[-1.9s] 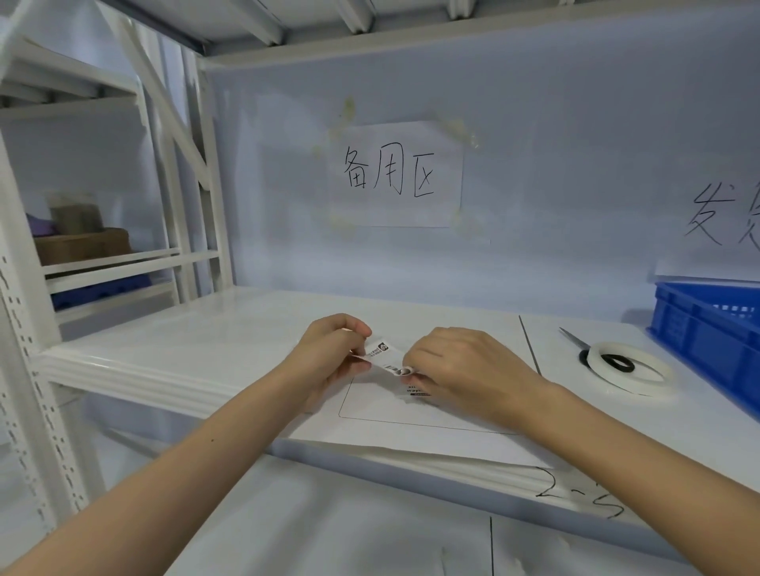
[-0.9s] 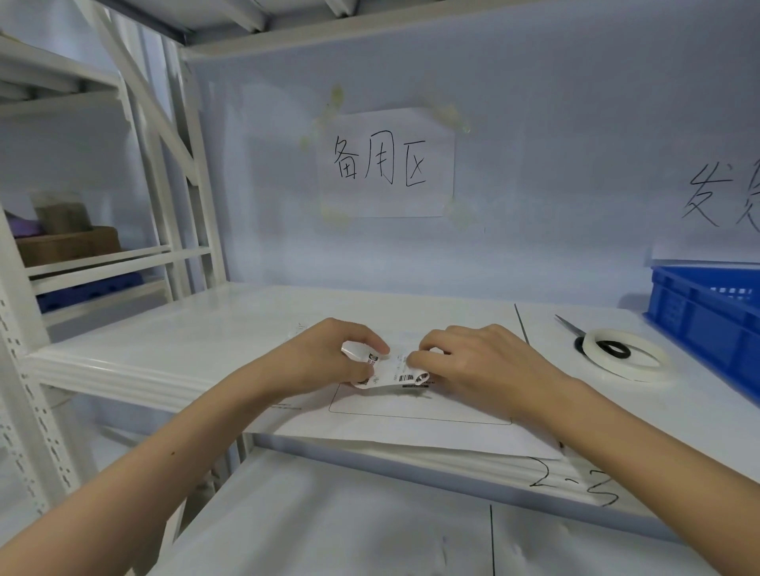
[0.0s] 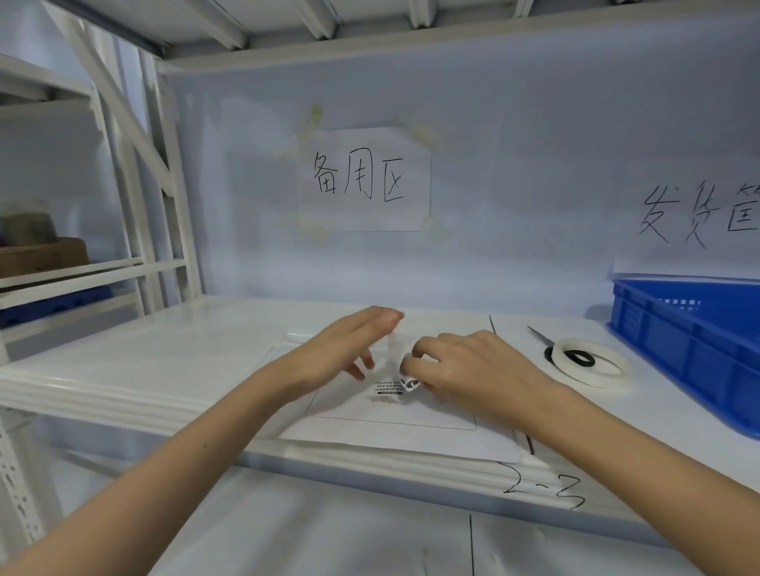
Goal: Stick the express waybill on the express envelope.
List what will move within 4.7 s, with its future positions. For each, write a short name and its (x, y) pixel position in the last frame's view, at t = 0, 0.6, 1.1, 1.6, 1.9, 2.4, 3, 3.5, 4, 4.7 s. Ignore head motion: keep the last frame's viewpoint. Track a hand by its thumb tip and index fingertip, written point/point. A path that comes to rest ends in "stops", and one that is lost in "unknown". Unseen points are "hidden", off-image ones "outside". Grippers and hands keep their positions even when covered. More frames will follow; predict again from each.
white barcode waybill label: (399, 363) (377, 372) (367, 387) (367, 386) (369, 394) (367, 391) (370, 392) (388, 388) (381, 389) (404, 399)
left hand: (392, 311)/(408, 320) (354, 371)/(363, 373) (346, 390)/(354, 386) (345, 391)/(361, 386) (341, 390)/(360, 382) (343, 390)/(358, 385) (347, 390)/(360, 385) (347, 388)/(361, 384) (343, 387)/(361, 383) (460, 379)/(420, 395)
right hand: (437, 370)/(419, 367) (424, 372)/(411, 366) (404, 375)/(390, 376) (407, 371)/(374, 370) (368, 361)/(401, 388) (372, 385)/(382, 354) (387, 386)/(382, 351) (434, 366)/(406, 332) (419, 393)/(417, 406) (466, 383)/(463, 399)

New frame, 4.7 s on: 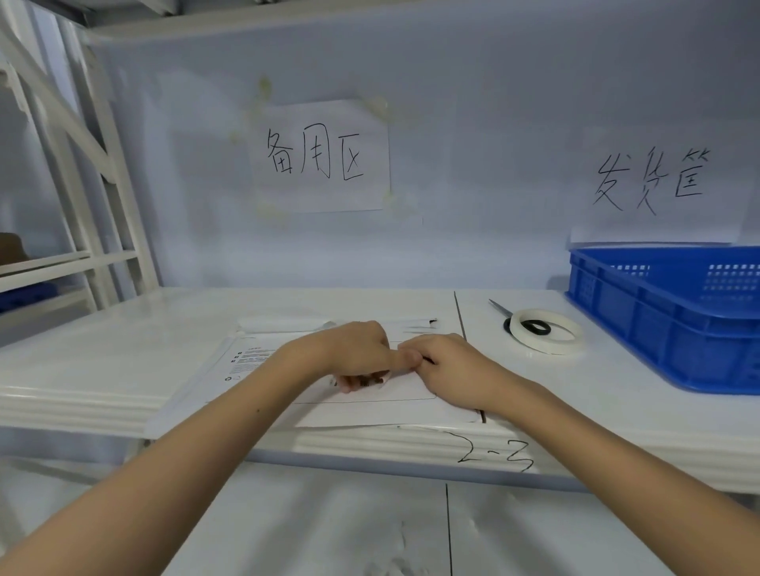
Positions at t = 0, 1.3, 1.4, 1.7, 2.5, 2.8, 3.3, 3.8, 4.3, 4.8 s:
white barcode waybill label: (362, 379) (356, 361) (355, 358) (351, 354) (335, 343) (343, 359) (357, 370) (360, 368) (357, 366) (350, 368)
left hand: (417, 355)/(377, 374) (367, 337)/(351, 343) (364, 333)/(346, 340) (356, 330)/(338, 335) (343, 311)/(324, 324) (368, 322)/(351, 341) (377, 331)/(391, 355) (363, 330)/(361, 356) (322, 371)/(332, 364) (319, 370)/(330, 356)
right hand: (424, 358)/(422, 375) (400, 359)/(405, 377) (399, 357)/(376, 349) (396, 357)/(366, 343) (395, 360)/(367, 350) (385, 327)/(373, 313) (368, 316)/(376, 355) (390, 355)/(385, 357) (398, 355)/(396, 359) (374, 379)/(404, 367)

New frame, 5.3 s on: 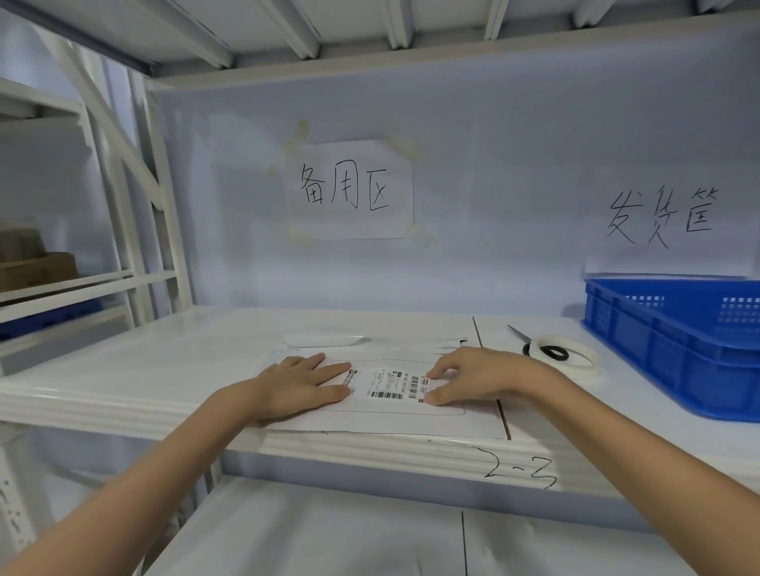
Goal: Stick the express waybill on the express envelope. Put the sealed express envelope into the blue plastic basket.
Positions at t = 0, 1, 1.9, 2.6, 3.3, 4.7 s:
white barcode waybill label: (387, 384) (409, 394) (409, 394) hidden hidden hidden
white and orange express envelope: (366, 388) (366, 388) (386, 403) (420, 197) (551, 280) outside
curled white backing paper: (324, 340) (361, 346) (322, 336) stops
left hand: (354, 388)/(351, 363) (356, 350)/(352, 357) (386, 458)/(387, 402) (342, 225)/(353, 254) (422, 281)/(428, 286) (709, 294)/(655, 314)
right hand: (426, 401)/(427, 383) (451, 402)/(443, 370) (482, 389)/(462, 385) (499, 316)/(513, 296) (729, 243)/outside outside

